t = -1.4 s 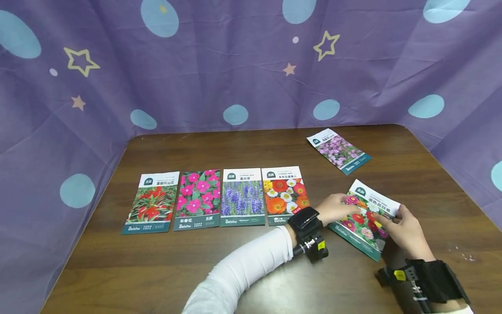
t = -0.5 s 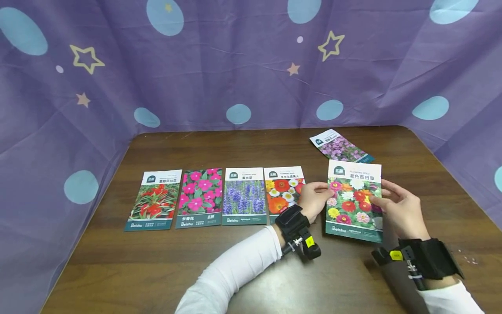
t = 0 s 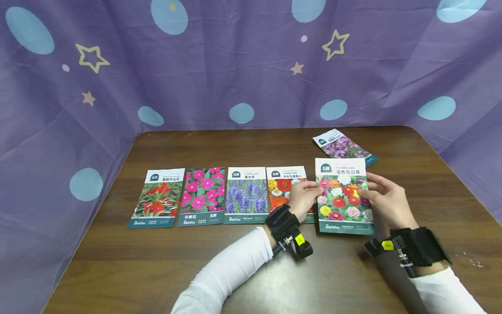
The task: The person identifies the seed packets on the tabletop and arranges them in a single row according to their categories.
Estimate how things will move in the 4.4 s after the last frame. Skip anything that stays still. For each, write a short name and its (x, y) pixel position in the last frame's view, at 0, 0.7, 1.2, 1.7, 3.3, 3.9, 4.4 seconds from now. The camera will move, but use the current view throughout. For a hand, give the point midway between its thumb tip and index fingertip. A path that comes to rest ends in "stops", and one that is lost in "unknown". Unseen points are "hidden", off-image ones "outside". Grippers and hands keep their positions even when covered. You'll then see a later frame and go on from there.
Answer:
multicolored zinnia seed packet: (344, 195) (332, 193) stops
right hand: (369, 179) (357, 174) (364, 171) (365, 165) (358, 188) (357, 189) (360, 185)

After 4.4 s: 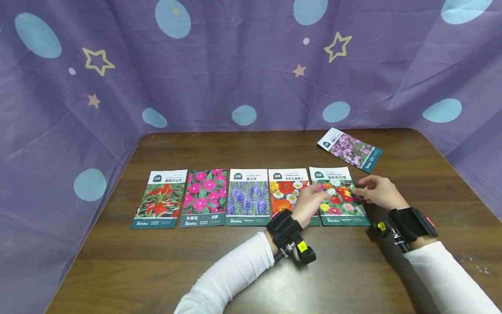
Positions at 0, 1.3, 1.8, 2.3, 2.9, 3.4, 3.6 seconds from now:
pink cosmos seed packet: (350, 149) (349, 150) (351, 151) (353, 155) (350, 140) (346, 135) (337, 142)
left hand: (332, 189) (328, 142) (332, 141) (332, 139) (322, 137) (314, 133) (307, 138)
right hand: (362, 188) (388, 157) (386, 157) unknown

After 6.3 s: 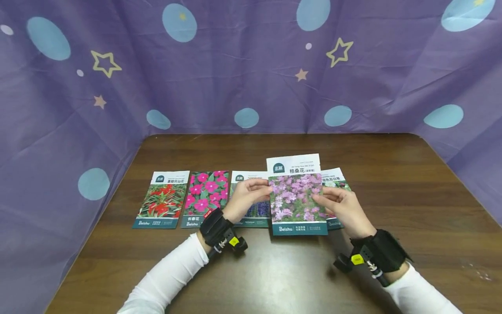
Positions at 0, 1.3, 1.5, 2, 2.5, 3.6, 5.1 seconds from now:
pink cosmos seed packet: (297, 194) (273, 194) (273, 195) (274, 196) (278, 197) (350, 188) (382, 199)
left hand: (275, 187) (260, 196) (260, 196) (261, 197) (265, 198) (334, 185) (383, 196)
right hand: (320, 194) (325, 203) (326, 206) (329, 205) (326, 192) (377, 188) (408, 197)

